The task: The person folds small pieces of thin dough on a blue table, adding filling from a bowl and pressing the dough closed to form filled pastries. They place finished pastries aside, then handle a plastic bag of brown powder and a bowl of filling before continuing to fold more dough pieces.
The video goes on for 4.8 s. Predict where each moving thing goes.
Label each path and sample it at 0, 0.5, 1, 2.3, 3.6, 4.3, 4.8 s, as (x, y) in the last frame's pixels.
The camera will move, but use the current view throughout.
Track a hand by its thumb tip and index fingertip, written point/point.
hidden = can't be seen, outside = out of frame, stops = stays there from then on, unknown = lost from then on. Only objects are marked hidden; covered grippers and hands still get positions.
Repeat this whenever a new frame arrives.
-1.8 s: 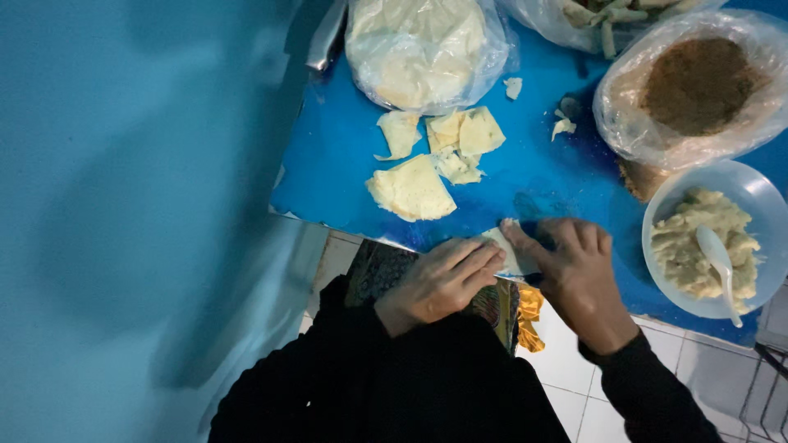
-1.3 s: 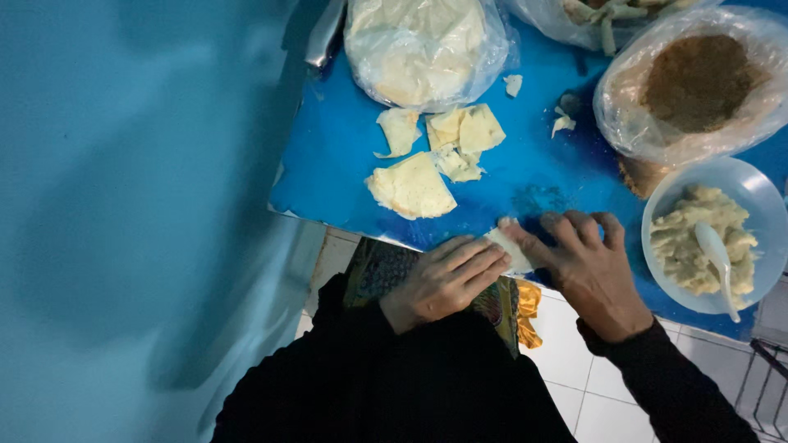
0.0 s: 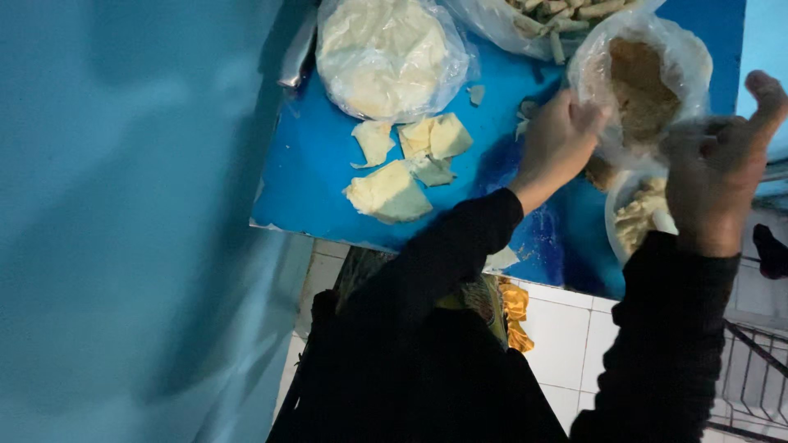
thin dough wrapper: (500, 260) (500, 260) (500, 260) (500, 260) (509, 202) (517, 226) (517, 226)
left hand: (622, 93)/(600, 96) (574, 70)/(584, 75) (640, 26)/(624, 39) (573, 118)/(556, 68) (485, 203)/(493, 204) (611, 109)/(589, 139) (595, 96)/(594, 106)
right hand: (685, 138)/(752, 89) (709, 130)/(731, 97) (721, 91)/(779, 31) (690, 178)/(769, 119) (548, 209)/(578, 139) (631, 164)/(682, 114) (673, 163)/outside

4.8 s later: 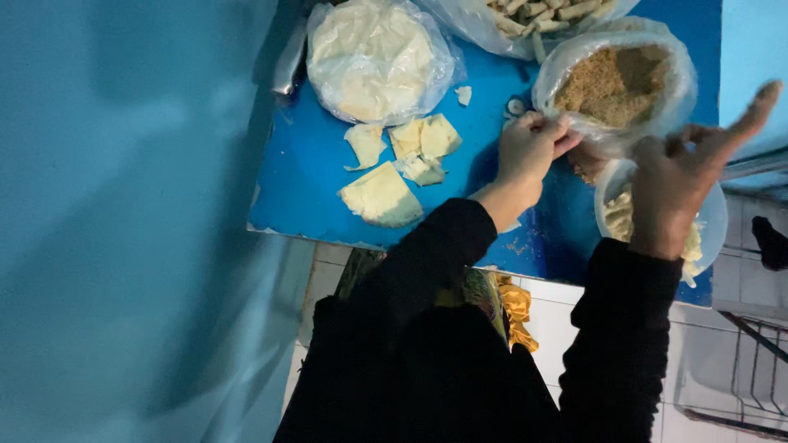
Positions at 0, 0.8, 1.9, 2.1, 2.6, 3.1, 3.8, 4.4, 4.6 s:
thin dough wrapper: (511, 226) (511, 226) (478, 225) (484, 229) (485, 229) (485, 221) (484, 211) stops
left hand: (576, 96)/(575, 106) (542, 165)/(556, 139) (454, 263)/(465, 250) (460, 247)/(460, 232) (466, 236)/(458, 233) (469, 259)/(482, 227) (471, 237)/(475, 226) (470, 219)/(476, 208) (466, 234)/(471, 223)
right hand: (655, 158)/(777, 105) (654, 141)/(714, 89) (508, 244)/(494, 210) (523, 240)/(540, 195) (517, 232)/(519, 194) (512, 237)/(515, 191) (496, 229)/(496, 168) (503, 228)/(509, 171) (498, 233)/(499, 192)

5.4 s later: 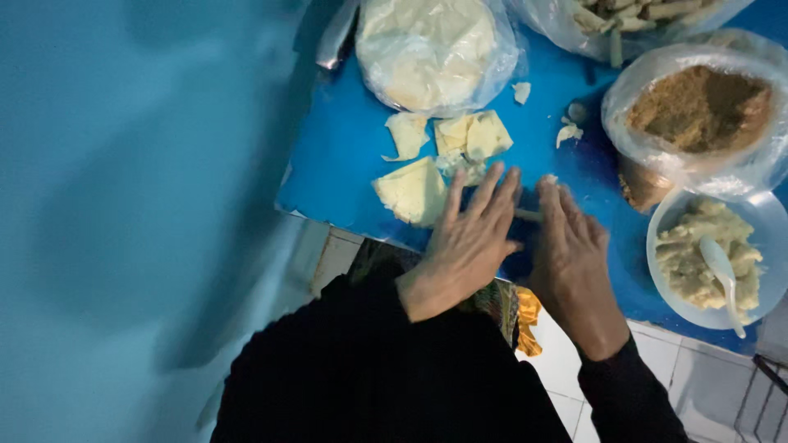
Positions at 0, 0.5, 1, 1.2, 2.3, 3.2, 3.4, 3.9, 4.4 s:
thin dough wrapper: hidden (413, 190) (425, 177) (426, 176) (531, 247) (516, 249) stops
left hand: (518, 240)/(515, 183) (385, 200)/(394, 158) (406, 203)/(414, 186) (419, 207)/(419, 186) (490, 268)/(494, 254) (483, 287)/(502, 272) (483, 283)/(503, 269) (483, 285)/(505, 270) (491, 289)/(515, 269)
right hand: (539, 241)/(547, 186) (422, 232)/(426, 169) (538, 174)/(554, 139) (515, 212)/(546, 154) (652, 312)/(683, 279) (537, 279)/(525, 227) (532, 257)/(514, 209) (545, 230)/(529, 224) (543, 250)/(524, 209)

